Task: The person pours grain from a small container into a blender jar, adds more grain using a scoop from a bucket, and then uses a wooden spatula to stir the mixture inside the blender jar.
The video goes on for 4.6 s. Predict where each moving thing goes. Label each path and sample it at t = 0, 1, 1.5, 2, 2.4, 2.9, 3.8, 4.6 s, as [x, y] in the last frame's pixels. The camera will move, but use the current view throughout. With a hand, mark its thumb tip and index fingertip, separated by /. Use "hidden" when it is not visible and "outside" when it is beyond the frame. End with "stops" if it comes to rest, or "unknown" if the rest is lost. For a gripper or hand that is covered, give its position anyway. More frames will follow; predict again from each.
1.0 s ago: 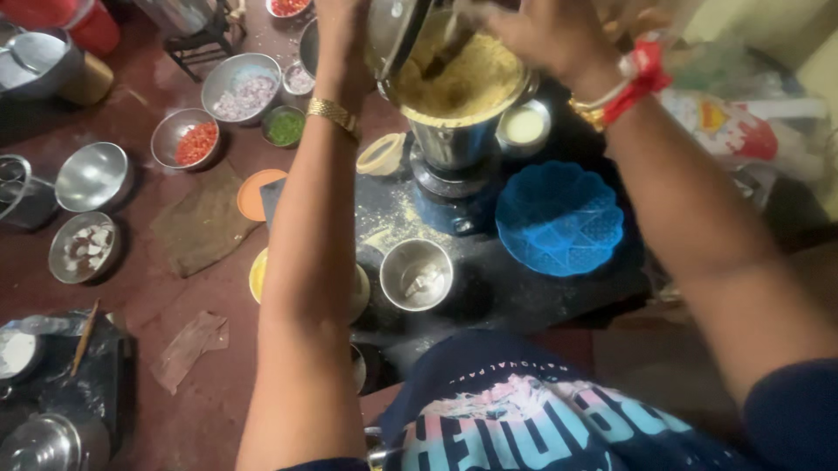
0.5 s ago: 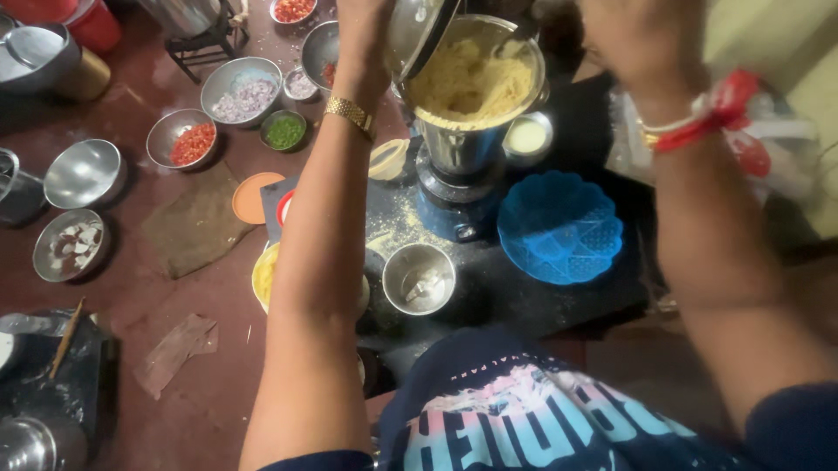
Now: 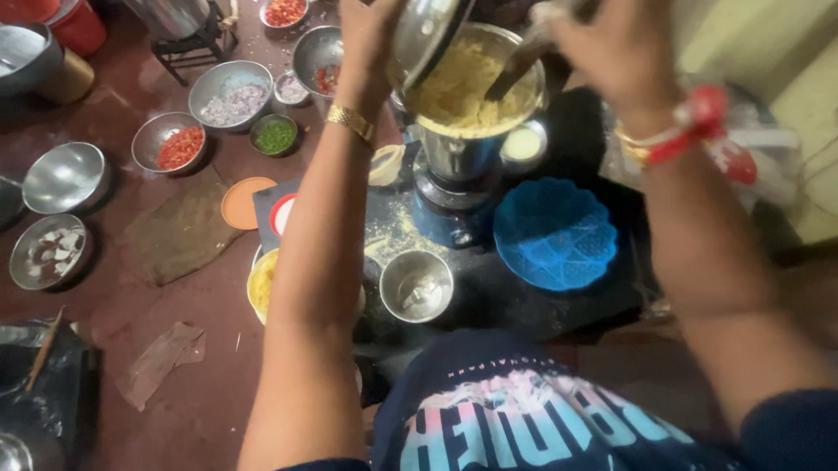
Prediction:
wooden spatula: [521, 60] hidden hidden [620, 29] [634, 83] [583, 248] [537, 39] [494, 18]

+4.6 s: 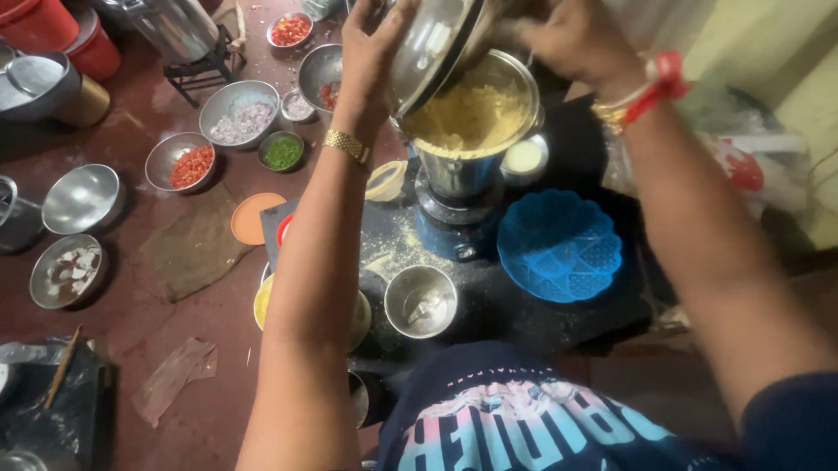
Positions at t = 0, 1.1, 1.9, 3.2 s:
wooden spatula: [487, 33] [481, 60] [481, 72] [500, 97]
right hand: [505, 27]/[508, 1] [527, 57]/[502, 32] [537, 60]/[545, 20] [521, 72]/[537, 46]

